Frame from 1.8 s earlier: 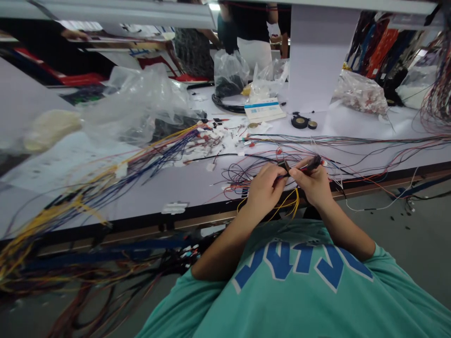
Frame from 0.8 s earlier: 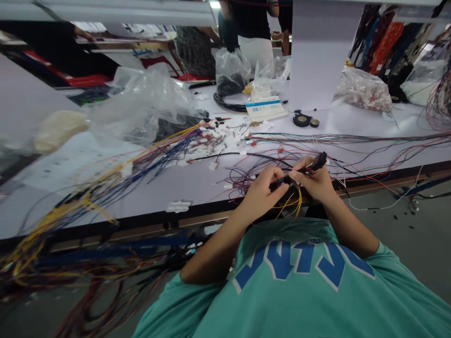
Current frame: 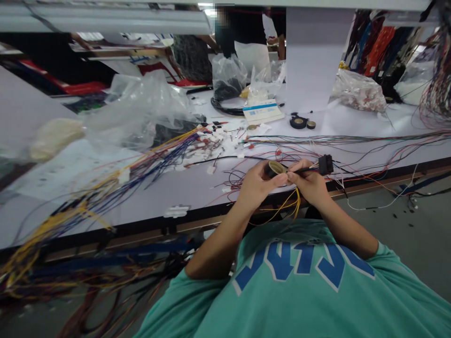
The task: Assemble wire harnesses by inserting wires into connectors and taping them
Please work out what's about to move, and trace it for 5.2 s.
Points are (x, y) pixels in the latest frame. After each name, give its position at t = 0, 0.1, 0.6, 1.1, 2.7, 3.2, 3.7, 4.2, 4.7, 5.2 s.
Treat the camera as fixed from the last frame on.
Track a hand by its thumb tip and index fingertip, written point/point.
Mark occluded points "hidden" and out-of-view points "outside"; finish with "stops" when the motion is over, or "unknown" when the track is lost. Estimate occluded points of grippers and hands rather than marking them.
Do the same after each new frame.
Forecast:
black tape roll: (276, 169) (285, 183) (288, 167) (272, 156) (279, 169) (246, 173) (213, 178) (177, 183) (209, 175) (168, 188)
wire harness with black connector: (295, 172) (297, 169) (296, 167) (291, 160) (279, 149) (202, 140) (183, 160) (166, 164) (180, 174) (169, 171)
left hand: (289, 176)/(282, 174) (294, 190)/(288, 176) (284, 175)/(277, 179) (286, 158)/(280, 163) (275, 170)/(273, 161) (204, 133)/(201, 141) (181, 160)/(179, 162) (173, 161)/(171, 164) (180, 168)/(176, 170) (152, 163)/(157, 166)
right hand: (283, 171)/(291, 174) (290, 165)/(295, 171) (286, 168)/(293, 171) (278, 160)/(287, 165) (262, 146)/(275, 149) (201, 140)/(200, 133) (193, 165)/(185, 167) (195, 179)/(176, 184) (202, 184)/(201, 180) (182, 178)/(188, 185)

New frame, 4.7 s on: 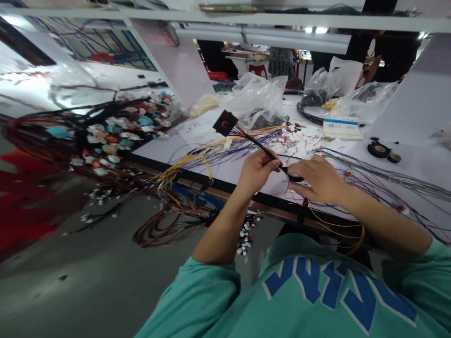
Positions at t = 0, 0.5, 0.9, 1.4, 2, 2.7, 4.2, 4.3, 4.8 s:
black tape roll: (295, 176) (270, 175) (275, 176) (274, 179) (273, 184) (288, 175) (293, 182) (288, 175) (286, 184)
wire harness with black connector: (279, 166) (274, 161) (273, 164) (267, 159) (272, 169) (271, 175) (276, 175) (276, 175) (277, 169)
left hand: (282, 162)/(276, 161) (274, 153)/(268, 154) (278, 162)/(274, 164) (276, 164)/(273, 169) (279, 173)/(276, 173) (273, 171)/(271, 174) (280, 172)/(276, 174) (282, 174)/(280, 177) (283, 167)/(279, 170)
right hand: (289, 181)/(286, 176) (276, 169)/(276, 175) (281, 172)/(284, 179) (276, 183)/(265, 184) (278, 172)/(272, 168) (284, 179)/(278, 176) (287, 187)/(285, 181) (289, 179)/(284, 177) (290, 186)/(280, 184)

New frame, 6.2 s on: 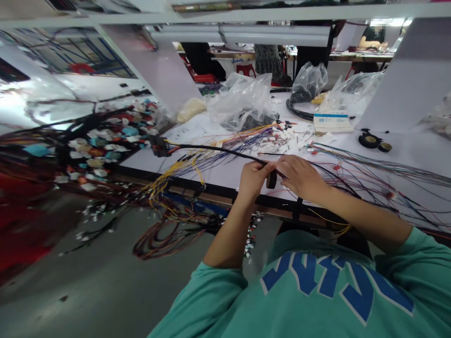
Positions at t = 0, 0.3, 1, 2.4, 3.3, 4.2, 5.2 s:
black tape roll: (271, 179) (276, 183) (285, 190) (276, 183) hidden (286, 188) hidden
wire harness with black connector: (270, 165) (271, 167) (275, 174) (277, 167) (277, 172) (280, 170) (282, 171)
left hand: (278, 164)/(274, 171) (282, 166)/(276, 173) (284, 174)/(282, 175) (277, 159)/(275, 166) (287, 173)/(285, 177) (287, 169)/(286, 175) (294, 176)/(289, 179)
right hand: (279, 179)/(271, 174) (273, 190)/(272, 194) (282, 177)/(281, 179) (282, 174)/(284, 181) (283, 197)/(281, 196) (295, 192)/(287, 181) (289, 197)/(285, 201)

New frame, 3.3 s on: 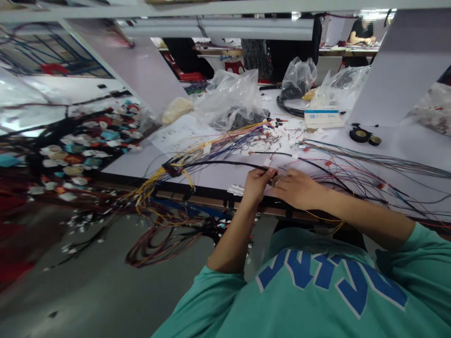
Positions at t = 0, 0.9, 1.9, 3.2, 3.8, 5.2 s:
black tape roll: hidden (278, 185) hidden (287, 184) (297, 174) (294, 173)
wire harness with black connector: (268, 170) (270, 168) (273, 169) (280, 171) (283, 172) (284, 172)
left hand: (278, 170)/(277, 175) (278, 166)/(278, 172) (285, 173)/(281, 176) (293, 170)/(290, 174) (295, 175)/(292, 175) (294, 175)/(288, 172)
right hand: (275, 195)/(274, 194) (287, 189)/(278, 178) (281, 194)/(277, 199) (297, 180)/(295, 184) (299, 177)/(295, 175) (298, 181)/(297, 184)

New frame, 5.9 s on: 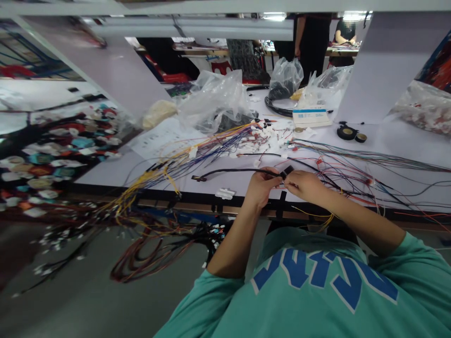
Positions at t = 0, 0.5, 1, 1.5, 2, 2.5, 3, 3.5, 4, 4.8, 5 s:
black tape roll: (287, 172) (288, 176) (288, 175) (275, 186) (281, 180) (288, 174) (287, 169) (287, 164) (278, 171) (278, 180) (280, 179)
wire harness with black connector: (273, 174) (274, 176) (273, 177) (272, 171) (272, 172) (274, 175) (275, 174) (274, 168) (272, 155) (276, 167) (274, 167)
left hand: (285, 179)/(277, 174) (285, 181)/(278, 177) (285, 183)/(279, 180) (277, 175)/(275, 173) (280, 174)/(277, 172) (287, 175)/(279, 176) (284, 175)/(282, 178) (282, 170)/(275, 170) (284, 161)/(279, 158) (285, 169)/(281, 168) (283, 165)/(279, 168)
right hand: (286, 183)/(286, 187) (286, 178)/(281, 181) (286, 176)/(280, 180) (281, 174)/(280, 177) (282, 186)/(279, 185) (287, 174)/(280, 176) (285, 174)/(282, 178) (285, 168)/(279, 170) (282, 161)/(276, 158) (282, 169)/(277, 171) (287, 170)/(284, 174)

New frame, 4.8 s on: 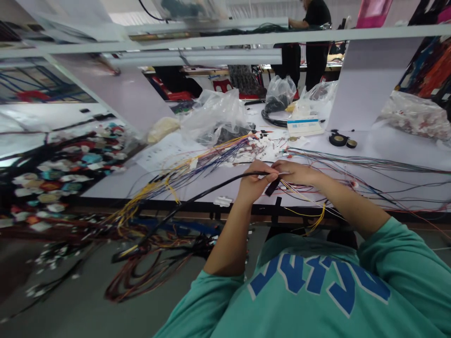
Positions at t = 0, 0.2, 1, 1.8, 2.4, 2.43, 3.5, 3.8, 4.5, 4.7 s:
black tape roll: (272, 186) (275, 186) (291, 180) (280, 185) (286, 187) (285, 187) (291, 187) (292, 183) (290, 186) (292, 188)
wire harness with black connector: (269, 174) (268, 174) (273, 178) (274, 170) (276, 172) (276, 172) (276, 172) (280, 172) (278, 170) (282, 171)
left hand: (277, 175)/(274, 175) (275, 172)/(272, 175) (280, 175)/(276, 180) (276, 163)/(274, 168) (288, 173)/(284, 180) (288, 173)/(284, 180) (287, 172)/(287, 176) (287, 170)/(285, 175) (278, 164)/(280, 169) (287, 168)/(287, 168)
right hand: (276, 176)/(271, 178) (281, 176)/(278, 181) (296, 181)/(287, 180) (286, 187)/(287, 188) (289, 184)/(282, 180) (289, 184)/(280, 179) (300, 186)/(287, 180) (293, 202)/(289, 204) (291, 182)/(292, 185) (292, 183)/(292, 183)

